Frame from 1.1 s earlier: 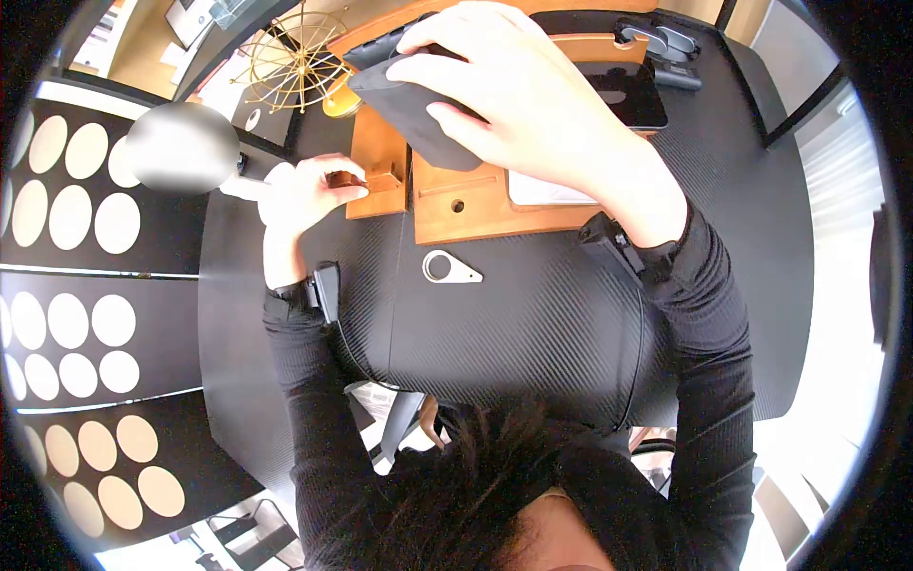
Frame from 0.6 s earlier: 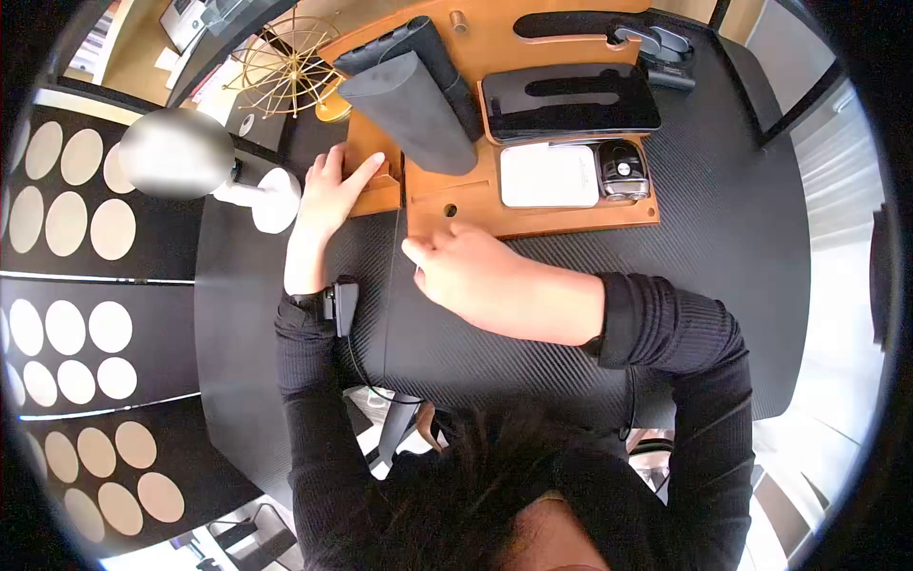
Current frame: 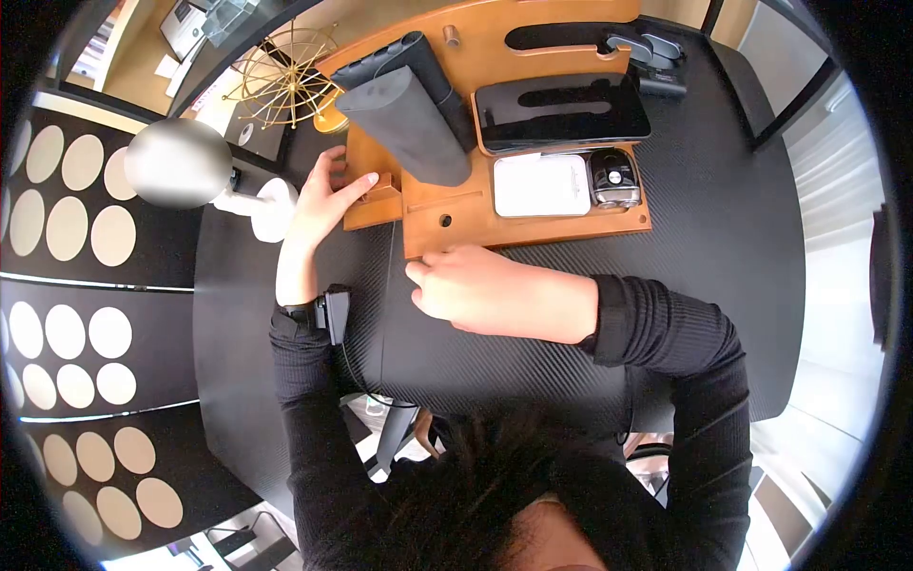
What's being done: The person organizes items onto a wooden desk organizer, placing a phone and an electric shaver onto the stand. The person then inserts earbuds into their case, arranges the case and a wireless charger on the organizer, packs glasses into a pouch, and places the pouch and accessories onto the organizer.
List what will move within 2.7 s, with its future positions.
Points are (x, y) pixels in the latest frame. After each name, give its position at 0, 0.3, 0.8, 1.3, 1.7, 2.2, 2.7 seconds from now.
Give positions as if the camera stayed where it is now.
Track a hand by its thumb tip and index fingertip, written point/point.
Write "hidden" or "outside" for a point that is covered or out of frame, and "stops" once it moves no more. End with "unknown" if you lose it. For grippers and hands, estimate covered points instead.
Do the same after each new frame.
wooden phone stand: (372, 174) (372, 173) (370, 173) (364, 186) (322, 178) (397, 191) (403, 153)
silver teardrop-shaped ring tool: hidden hidden (473, 44) (463, 74) (500, 106) (489, 128) (447, 58)
left hand: (373, 179)/(343, 154) (359, 175)/(336, 148) (355, 179)/(337, 147) (343, 206)/(344, 182) (309, 234)/(304, 198) (416, 254)/(381, 180) (431, 225)/(408, 175)
right hand: (444, 302)/(447, 297) (448, 305)/(438, 299) (475, 72)/(465, 41) (476, 61)/(480, 44) (492, 116)/(505, 96) (506, 131)/(482, 107) (488, 45)/(474, 27)

